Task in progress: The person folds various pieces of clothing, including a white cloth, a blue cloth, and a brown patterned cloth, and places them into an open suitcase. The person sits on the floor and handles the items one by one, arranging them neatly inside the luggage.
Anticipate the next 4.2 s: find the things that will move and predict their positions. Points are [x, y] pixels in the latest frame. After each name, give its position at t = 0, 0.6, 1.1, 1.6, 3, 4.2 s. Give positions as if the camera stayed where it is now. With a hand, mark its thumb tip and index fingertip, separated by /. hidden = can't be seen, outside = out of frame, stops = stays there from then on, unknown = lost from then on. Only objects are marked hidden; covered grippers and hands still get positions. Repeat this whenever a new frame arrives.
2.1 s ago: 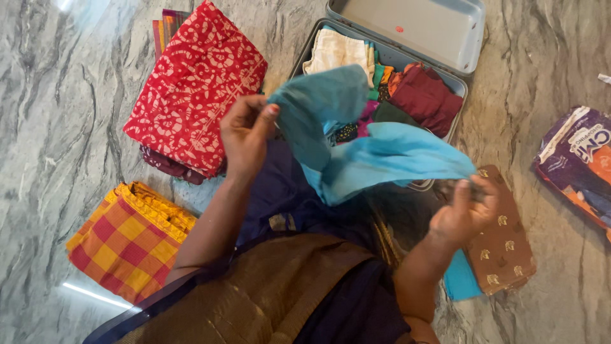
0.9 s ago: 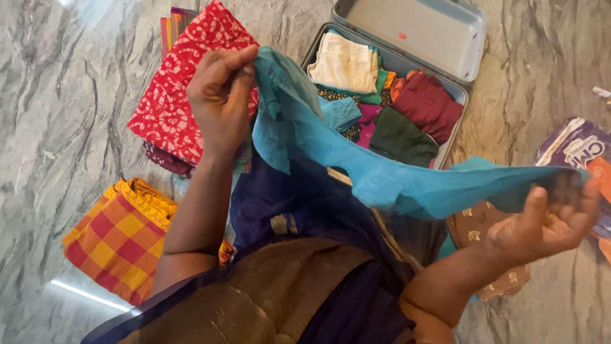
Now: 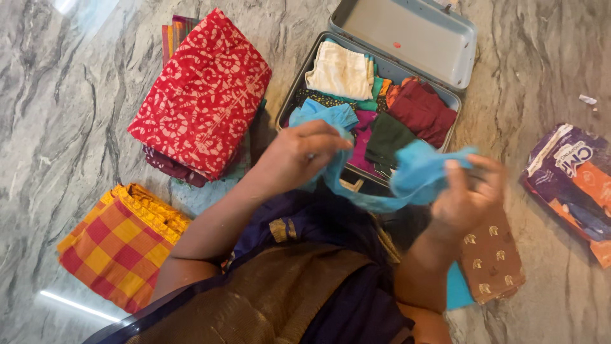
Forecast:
light blue blouse: [396, 182] [351, 200] [348, 204] [348, 204] [376, 184] [395, 167]
left hand: [333, 152]/[348, 142] [365, 182]/[370, 173] [360, 178]/[368, 166] [360, 182]/[362, 178] [361, 197]/[368, 184] [324, 159]/[327, 149]
right hand: [453, 165]/[471, 161] [378, 180]/[383, 165] [373, 185]/[385, 176] [366, 194]/[373, 184] [413, 185]/[418, 176] [483, 145]/[502, 136]

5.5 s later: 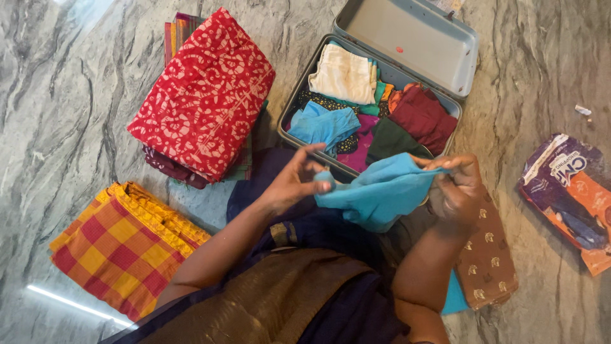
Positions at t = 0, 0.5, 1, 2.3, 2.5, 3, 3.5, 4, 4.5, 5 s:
light blue blouse: [382, 191] [351, 224] [363, 195] [361, 173] [360, 174] [355, 168] [359, 190] [337, 224] [343, 235] [354, 149]
left hand: [325, 185]/[325, 150] [301, 216]/[307, 211] [303, 162]/[305, 158] [309, 150]/[309, 131] [310, 152]/[310, 129] [298, 137]/[298, 118] [318, 226]/[332, 210] [311, 196]/[316, 172] [341, 206]/[356, 181] [290, 100]/[294, 93]
right hand: [438, 173]/[447, 166] [443, 232]/[434, 231] [446, 194]/[446, 182] [420, 162]/[421, 157] [421, 165]/[422, 160] [419, 172]/[422, 166] [401, 178]/[403, 173] [375, 268]/[376, 269] [378, 287]/[381, 291] [431, 162]/[441, 147]

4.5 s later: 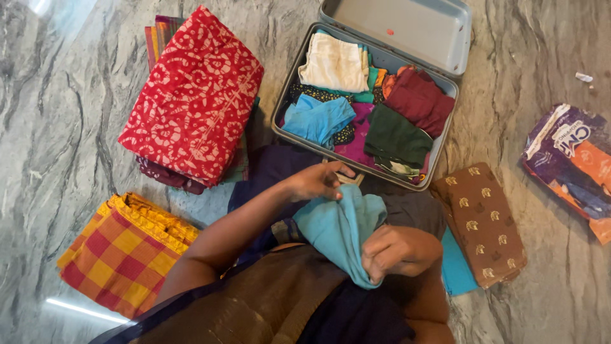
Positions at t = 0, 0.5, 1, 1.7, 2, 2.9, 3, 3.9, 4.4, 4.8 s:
light blue blouse: [342, 227] [343, 139] [335, 140] [351, 135] [356, 132] [351, 252] [352, 256] [344, 228] [335, 229] [322, 216]
left hand: [340, 198]/[353, 172] [273, 94]/[275, 86] [275, 121]/[277, 101] [265, 99]/[284, 74] [268, 127]/[273, 119] [374, 211]/[388, 204] [373, 210]/[384, 201] [294, 254]/[324, 251] [318, 237]/[328, 235] [318, 222]/[320, 216]
right hand: [378, 277]/[382, 280] [426, 146]/[434, 130] [427, 158]/[421, 143] [430, 121]/[434, 114] [443, 190]/[435, 172] [402, 319]/[396, 324] [409, 324]/[402, 328] [387, 188]/[388, 181] [355, 215]/[355, 187] [320, 245]/[319, 224]

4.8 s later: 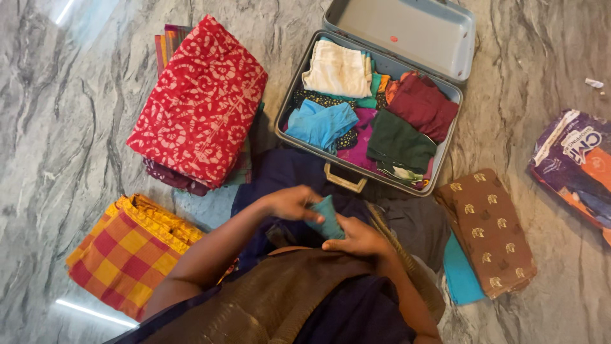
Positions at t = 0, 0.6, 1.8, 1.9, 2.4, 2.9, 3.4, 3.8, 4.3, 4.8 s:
light blue blouse: [327, 218] [389, 180] [402, 143] [403, 144] [361, 133] [371, 31] [357, 133] [347, 130] stops
left hand: [322, 223]/[325, 218] [339, 173]/[336, 158] [405, 190]/[403, 142] [401, 179]/[396, 139] [351, 125]/[360, 127] [358, 79]/[366, 57] [352, 152]/[358, 135] [343, 154]/[343, 123] [341, 153]/[341, 124] [342, 140]/[343, 123]
right hand: [325, 247]/[324, 226] [410, 179]/[393, 171] [424, 156]/[402, 144] [427, 156]/[405, 144] [424, 156]/[400, 141] [441, 156]/[430, 143] [426, 155]/[416, 145] [351, 143]/[364, 118] [337, 138]/[351, 116] [345, 148]/[354, 125]

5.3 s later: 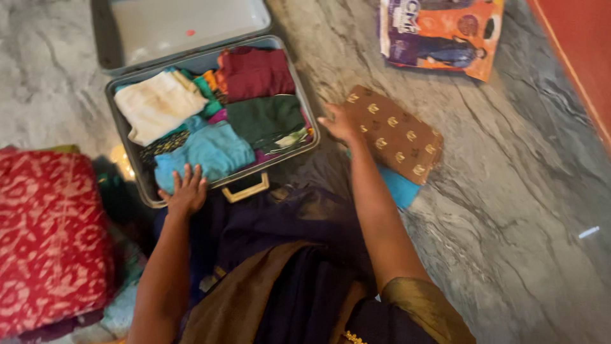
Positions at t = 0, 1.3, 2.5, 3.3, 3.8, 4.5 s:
brown patterned cloth: [391, 134] [413, 137] [226, 271] [264, 247] [259, 241] [253, 243]
left hand: [206, 179]/[198, 164] [219, 201]/[230, 186] [73, 289]/[145, 238] [234, 217]/[236, 196] outside [195, 252]/[189, 234]
right hand: [315, 120]/[321, 100] [401, 155]/[413, 143] [285, 199]/[268, 188] [335, 200]/[318, 184] [332, 176]/[313, 164] [320, 195]/[319, 170]

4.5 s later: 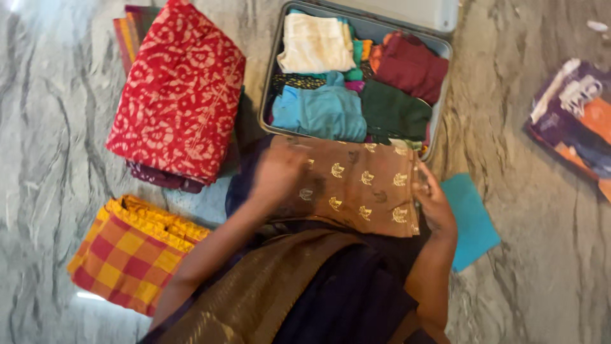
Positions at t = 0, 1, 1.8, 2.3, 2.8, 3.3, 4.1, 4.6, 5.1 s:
brown patterned cloth: [344, 186] [336, 179] [338, 183] [333, 142] [322, 134] [318, 134] [321, 132] [323, 132] [312, 132]
left hand: [295, 165]/[301, 149] [298, 158]/[284, 133] [295, 160]/[286, 137] [279, 121]/[272, 92] [313, 140]/[313, 118] [313, 170]/[316, 133] [316, 128]/[319, 129] [333, 170]/[343, 152] [338, 125]/[337, 123]
right hand: [414, 182]/[420, 163] [370, 174]/[395, 155] [377, 183]/[397, 142] [386, 155]/[392, 129] [314, 151]/[321, 127] [353, 129]/[370, 111] [412, 127]/[411, 121] [402, 140]/[406, 131] [383, 161]/[390, 150]

